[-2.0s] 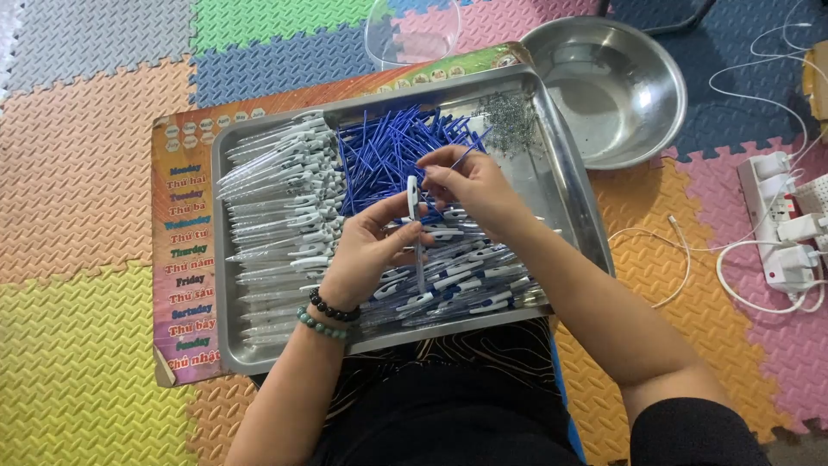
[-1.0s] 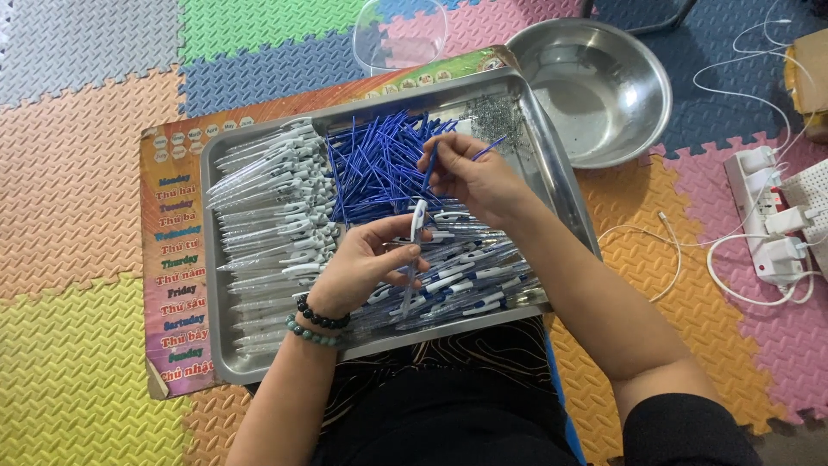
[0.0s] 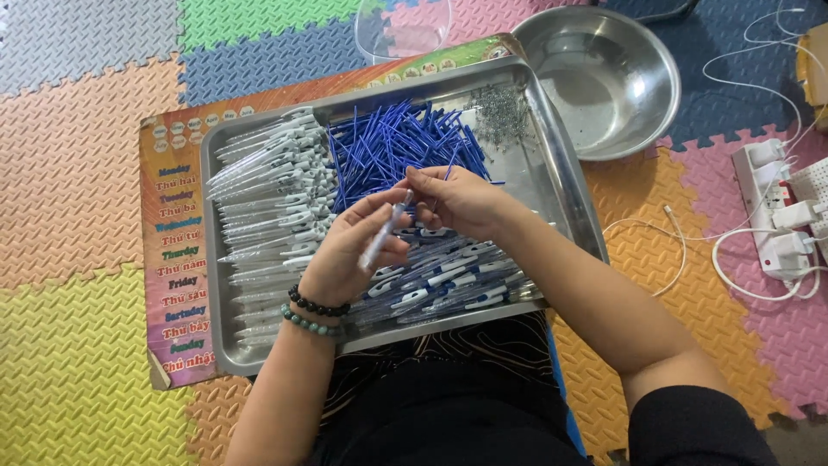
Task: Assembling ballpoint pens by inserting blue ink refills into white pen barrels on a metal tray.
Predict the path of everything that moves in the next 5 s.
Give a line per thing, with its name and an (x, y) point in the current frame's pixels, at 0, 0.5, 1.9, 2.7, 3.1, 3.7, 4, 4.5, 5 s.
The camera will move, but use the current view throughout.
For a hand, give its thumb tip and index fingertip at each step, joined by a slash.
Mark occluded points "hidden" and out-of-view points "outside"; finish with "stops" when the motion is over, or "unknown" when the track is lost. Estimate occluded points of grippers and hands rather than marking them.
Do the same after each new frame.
clear pen barrel with white clip: (383, 234) (355, 231) (354, 230) (267, 260) (279, 295) hidden hidden hidden hidden
clear pen barrel with white clip: hidden hidden hidden hidden hidden (441, 208) (399, 196) (383, 193) (394, 206)
thin blue pen rod: (450, 168) (460, 165) (540, 88) hidden hidden hidden (462, 149) (424, 155) (436, 146)
left hand: (386, 207)/(399, 191) (364, 204)/(376, 194) (365, 203)/(378, 192) (277, 266)/(284, 247) (278, 309)/(286, 276) (324, 274)/(310, 236) (411, 209)/(395, 166) (384, 195)/(383, 171) (390, 199)/(394, 168)
right hand: (411, 168)/(404, 189) (422, 158)/(410, 161) (525, 88)/(523, 101) (424, 197)/(426, 189) (434, 238)/(439, 230) (422, 219)/(421, 204) (392, 185)/(392, 162) (407, 142)/(394, 124) (396, 173)/(402, 162)

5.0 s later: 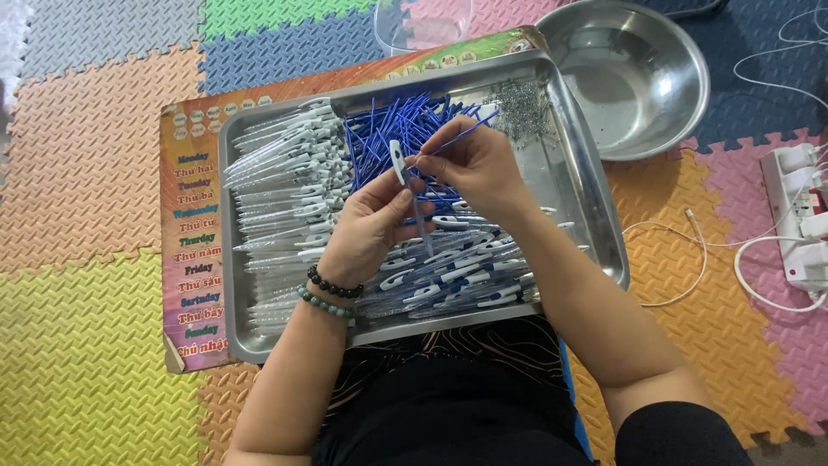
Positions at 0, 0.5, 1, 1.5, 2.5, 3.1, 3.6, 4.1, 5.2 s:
clear pen barrel with white clip: (411, 197) (413, 198) (413, 199) (426, 213) (417, 219) (359, 204) (362, 207) (365, 209) (281, 244)
thin blue pen rod: (457, 137) (453, 147) (445, 157) (463, 134) (479, 136) (481, 141) (478, 138) (554, 82) hidden
left hand: (408, 190)/(412, 159) (408, 192)/(414, 163) (410, 192)/(411, 162) (425, 207)/(431, 177) (415, 204)/(418, 170) (370, 176)/(382, 172) (371, 179)/(384, 174) (373, 183)/(387, 175) (294, 246)/(300, 227)
right hand: (415, 164)/(422, 152) (413, 171)/(420, 162) (411, 174)/(417, 167) (428, 140)/(430, 151) (438, 129)/(435, 156) (445, 132)/(438, 128) (447, 130)/(438, 135) (525, 91)/(537, 93) (432, 212)/(434, 200)

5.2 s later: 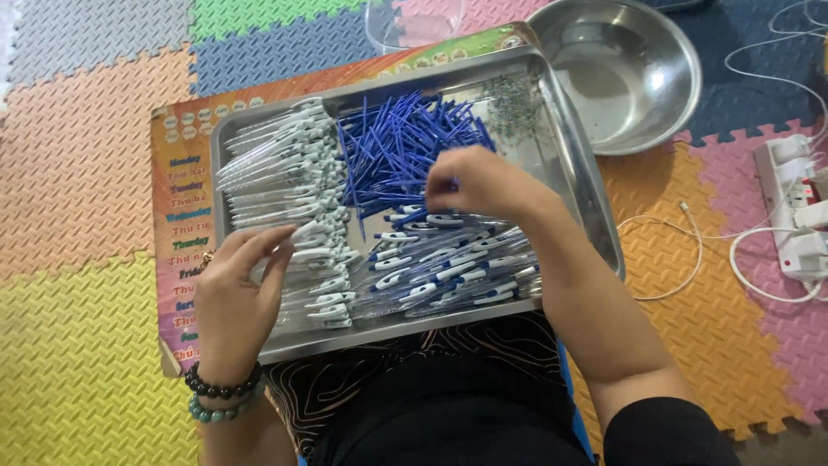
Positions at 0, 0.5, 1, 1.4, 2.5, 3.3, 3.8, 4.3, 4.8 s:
clear pen barrel with white clip: hidden (454, 219) (427, 188) (405, 185) (411, 186) (410, 186) (416, 194) (429, 213) (420, 219)
thin blue pen rod: hidden (464, 217) (491, 171) (457, 170) (450, 134) (449, 150) (466, 124) (485, 127) (486, 132)
left hand: (292, 246)/(297, 227) (307, 291)/(311, 277) (431, 212)/(396, 149) (401, 176)/(397, 151) (407, 184)/(408, 156) (407, 184)/(402, 152) (410, 188)/(413, 159) (428, 208)/(434, 178) (417, 209)/(425, 177)
right hand: (429, 211)/(431, 199) (447, 223)/(456, 215) (421, 179)/(426, 167) (433, 160)/(428, 143) (418, 160)/(424, 145) (409, 170)/(418, 161) (440, 148)/(432, 130) (441, 129)/(441, 140) (433, 139)/(438, 150)

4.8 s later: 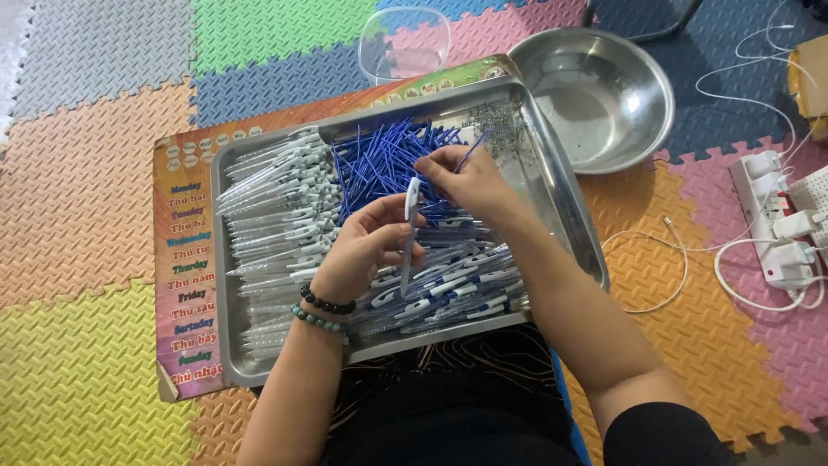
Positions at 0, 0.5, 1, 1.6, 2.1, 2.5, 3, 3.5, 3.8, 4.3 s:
clear pen barrel with white clip: (409, 237) (409, 246) (389, 235) (371, 229) (351, 234) (332, 236) (271, 304) hidden hidden hidden
clear pen barrel with white clip: hidden hidden hidden hidden hidden hidden hidden (412, 250) (405, 222) (398, 216)
thin blue pen rod: (468, 153) (487, 140) hidden hidden (508, 99) (515, 98) (486, 127) (454, 161) (431, 184) (436, 157)
left hand: (406, 228)/(412, 197) (410, 234)/(415, 191) (385, 219)/(392, 170) (373, 208)/(391, 196) (358, 203)/(367, 194) (324, 213)/(320, 179) (279, 312)/(288, 285) (298, 299)/(299, 264) (404, 245)/(381, 184) (399, 218)/(393, 181)
right hand: (418, 160)/(424, 171) (440, 128)/(440, 146) (417, 158)/(416, 156) (422, 158)/(415, 168) (480, 107)/(486, 116) (502, 111)/(503, 117) (419, 240)/(410, 227) (406, 262)/(411, 248) (402, 213)/(400, 203) (439, 136)/(421, 158)

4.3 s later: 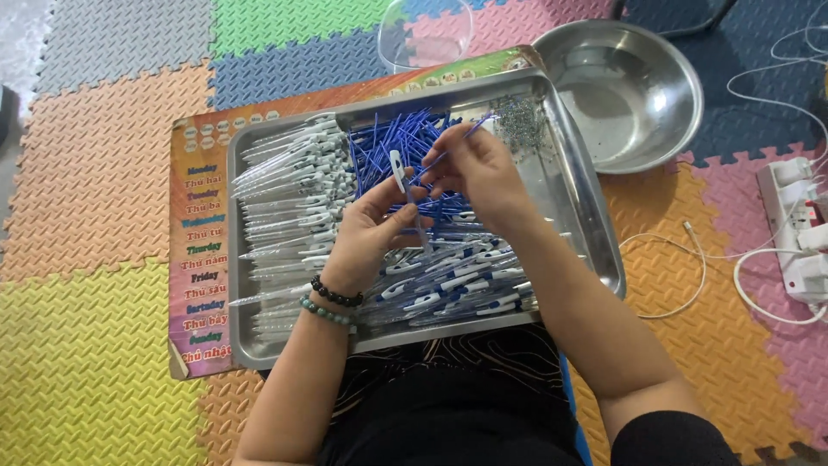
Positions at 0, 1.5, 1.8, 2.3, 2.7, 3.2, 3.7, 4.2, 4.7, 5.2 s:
clear pen barrel with white clip: (411, 205) (413, 210) (412, 212) (413, 213) (425, 225) (430, 240) (419, 235) (404, 227) (403, 245) (371, 235)
thin blue pen rod: (453, 146) (444, 163) (441, 168) (444, 183) (472, 142) (514, 121) (465, 139) hidden hidden hidden
left hand: (413, 206)/(408, 169) (414, 212)/(411, 179) (414, 212)/(410, 179) (415, 212)/(412, 181) (425, 226)/(429, 190) (431, 243)/(440, 206) (419, 235)/(426, 202) (403, 218)/(393, 167) (403, 220)/(414, 187) (388, 206)/(398, 197)
right hand: (457, 125)/(438, 147) (415, 184)/(417, 177) (411, 189)/(414, 181) (412, 194)/(411, 190) (426, 155)/(430, 168) (469, 117)/(459, 128) (431, 154)/(438, 174) (425, 157)/(422, 153) (429, 156)/(422, 171) (445, 146)/(441, 154)

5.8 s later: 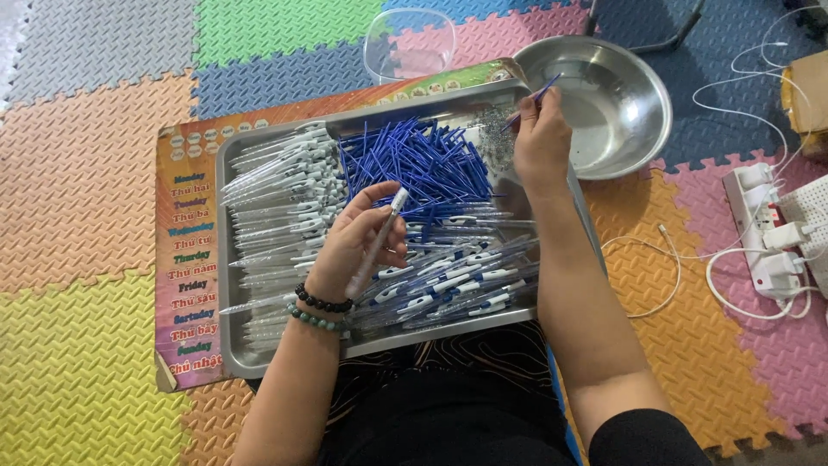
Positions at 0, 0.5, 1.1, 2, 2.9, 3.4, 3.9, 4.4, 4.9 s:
clear pen barrel with white clip: (376, 243) (253, 257) hidden hidden hidden hidden hidden hidden hidden
clear pen barrel with white clip: hidden hidden hidden (404, 215) (405, 220) (405, 219) (404, 222) (415, 233) (403, 221)
thin blue pen rod: (533, 101) hidden hidden (455, 151) (438, 176) (442, 179) (445, 190) (468, 149) (447, 170)
left hand: (384, 207)/(393, 185) (273, 245)/(273, 229) (326, 287)/(310, 249) (398, 207)/(401, 183) (400, 211)/(400, 185) (397, 210)/(396, 183) (399, 212)/(401, 189) (412, 223)/(417, 197) (399, 212)/(401, 189)
right hand: (531, 94)/(527, 107) (446, 227)/(441, 213) (435, 262)/(432, 252) (478, 124)/(440, 156) (408, 197)/(413, 189) (405, 201)/(413, 190) (404, 200)/(403, 192) (425, 160)/(425, 165) (402, 194)/(410, 187)

